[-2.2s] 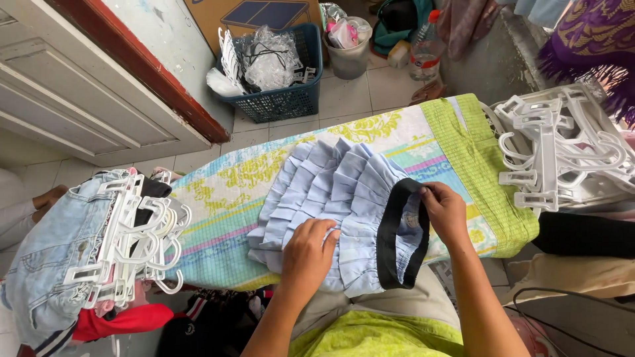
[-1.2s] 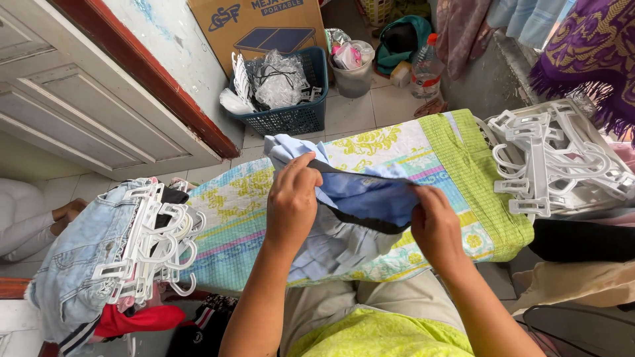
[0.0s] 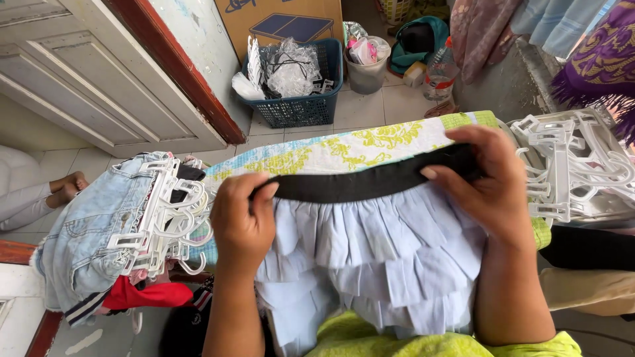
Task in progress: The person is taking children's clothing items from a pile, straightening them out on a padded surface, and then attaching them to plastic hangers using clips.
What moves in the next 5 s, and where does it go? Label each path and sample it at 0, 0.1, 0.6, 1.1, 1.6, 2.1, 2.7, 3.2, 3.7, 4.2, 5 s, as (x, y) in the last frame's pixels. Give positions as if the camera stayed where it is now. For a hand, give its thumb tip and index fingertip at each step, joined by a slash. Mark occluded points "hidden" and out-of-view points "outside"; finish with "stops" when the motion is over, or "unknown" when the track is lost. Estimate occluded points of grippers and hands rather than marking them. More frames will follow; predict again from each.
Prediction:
light blue ruffled skirt with black waistband: (369, 248) (363, 247) (359, 246) (360, 288) (357, 257) (356, 250) (356, 250) (362, 253) (355, 254) stops
left hand: (273, 188)/(265, 176) (294, 178)/(282, 161) (320, 207)/(311, 196) (290, 280)/(294, 272) (305, 214)/(300, 210) (303, 210)/(305, 205) (299, 217)/(306, 204) (370, 209)/(365, 198) (364, 203)/(356, 200) (348, 205)/(327, 201) (322, 205)/(312, 197)
right hand: (428, 172)/(452, 138) (402, 170)/(415, 139) (394, 198)/(399, 187) (436, 273)/(430, 264) (391, 204)/(402, 198) (405, 198)/(397, 197) (407, 204)/(403, 210) (407, 204)/(403, 204) (374, 205)/(372, 196) (374, 200)/(376, 195) (388, 198)/(387, 185)

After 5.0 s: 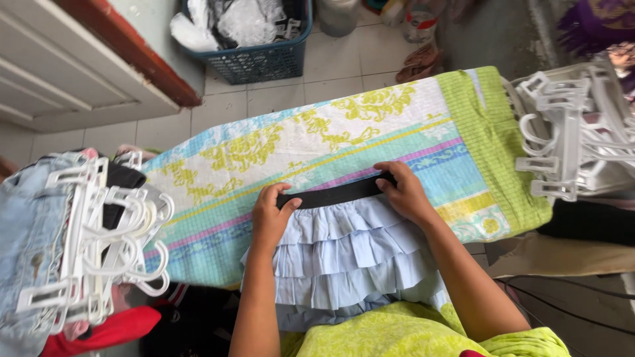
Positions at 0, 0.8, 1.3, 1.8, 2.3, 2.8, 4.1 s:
left hand: (302, 200)/(288, 189) (297, 201)/(288, 190) (294, 198)/(285, 190) (293, 198)/(284, 191) (292, 200)/(284, 192) (291, 198)/(282, 190) (280, 213)/(277, 197)
right hand: (377, 182)/(376, 167) (391, 186)/(395, 170) outside outside outside outside (375, 170)/(380, 176)

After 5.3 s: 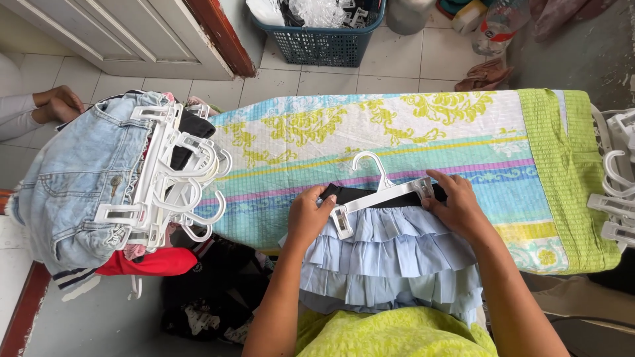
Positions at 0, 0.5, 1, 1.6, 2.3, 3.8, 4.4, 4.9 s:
light blue ruffled skirt with black waistband: (385, 253) (381, 252) (377, 258) (369, 257) (367, 258) (372, 255) (380, 255) (388, 252)
white plastic clip hanger: (383, 193) (379, 194) (375, 194) (382, 172) (383, 178) (376, 172) (377, 172) (384, 177)
left hand: (332, 198)/(328, 193) (328, 196)/(326, 192) (326, 192)/(326, 193) (323, 192)/(324, 193) (323, 195)/(325, 196) (319, 194)/(316, 189) (321, 191)/(317, 185) (411, 193)/(409, 183)
right hand: (425, 204)/(431, 174) (425, 191)/(428, 173) (339, 228)/(338, 207) (359, 194)/(346, 182) (351, 194)/(340, 181) (327, 186)/(323, 175) (425, 188)/(436, 184) (438, 196)/(440, 192)

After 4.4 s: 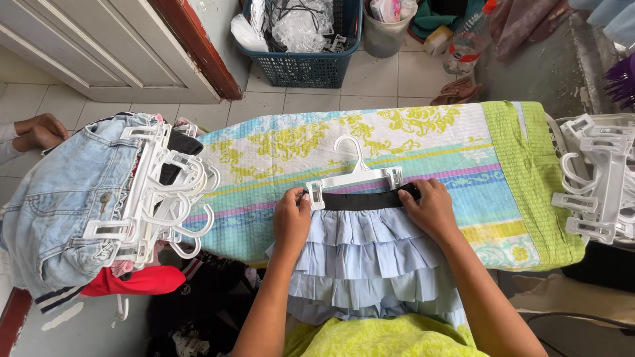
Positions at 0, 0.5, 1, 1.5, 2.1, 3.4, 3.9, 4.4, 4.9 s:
light blue ruffled skirt with black waistband: (365, 256) (372, 253) stops
left hand: (305, 197)/(301, 192) (390, 195)/(388, 186) (392, 194)/(388, 195) (403, 178)/(400, 171) (409, 166)/(406, 163) (409, 160)/(408, 165) (410, 163)/(406, 167) (407, 166)/(410, 157) (313, 201)/(308, 193)
right hand: (403, 190)/(413, 186) (415, 197)/(416, 193) (419, 192)/(417, 194) (411, 195)/(414, 195) (412, 195)/(416, 194) (416, 187)/(416, 191) (413, 180)/(413, 181) (415, 177)/(412, 181) (417, 194)/(416, 181)

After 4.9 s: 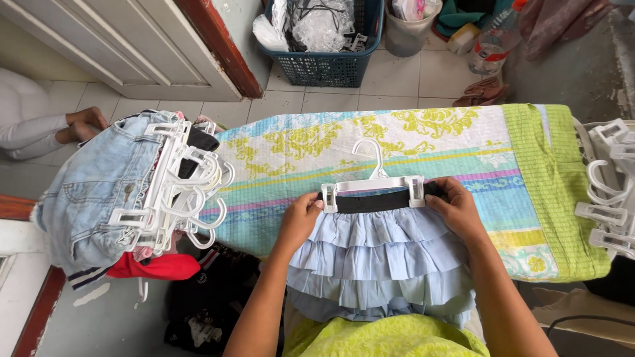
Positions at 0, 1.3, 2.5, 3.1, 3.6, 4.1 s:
light blue ruffled skirt with black waistband: (379, 253) (374, 262) (375, 265) (377, 261) (379, 256) (378, 215)
white plastic clip hanger: (375, 183) (385, 186) (388, 188) (379, 184) (374, 185) (389, 116)
left hand: (320, 201)/(316, 193) (330, 207)/(330, 206) (328, 208)/(335, 210) (324, 199)/(323, 198) (324, 202)/(322, 199) (301, 154)/(301, 145)
right hand: (426, 199)/(425, 186) (353, 197)/(346, 186) (347, 190)/(343, 192) (345, 193)/(341, 175) (420, 198)/(425, 184) (466, 140)/(472, 98)

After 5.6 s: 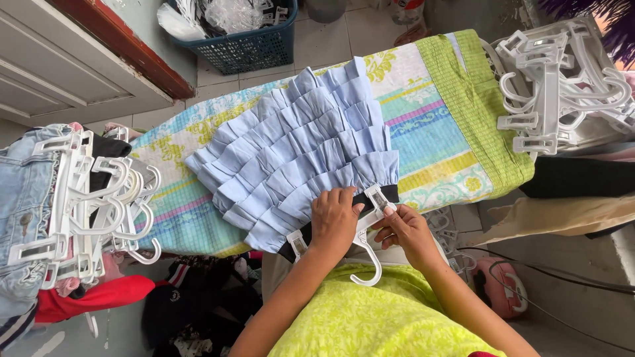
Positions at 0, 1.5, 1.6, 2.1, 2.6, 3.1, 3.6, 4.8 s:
light blue ruffled skirt with black waistband: (303, 159) (294, 156) (294, 155) (294, 156) (302, 146) (304, 134) stops
white plastic clip hanger: (353, 227) (348, 233) (350, 233) (351, 233) (368, 214) (373, 180) (378, 183) (379, 183)
left hand: (362, 204)/(352, 189) (397, 180)/(404, 172) (398, 186)/(399, 182) (408, 191)/(401, 183) (338, 172)/(338, 158) (312, 208)/(315, 212) (331, 207)/(319, 196) (334, 211)/(333, 219)
right hand: (387, 209)/(380, 214) (387, 208)/(379, 214) (389, 209)/(380, 216) (389, 209)/(382, 223) (404, 183)/(397, 188) (411, 140)/(404, 148) (380, 200)/(386, 197) (352, 213)/(351, 224)

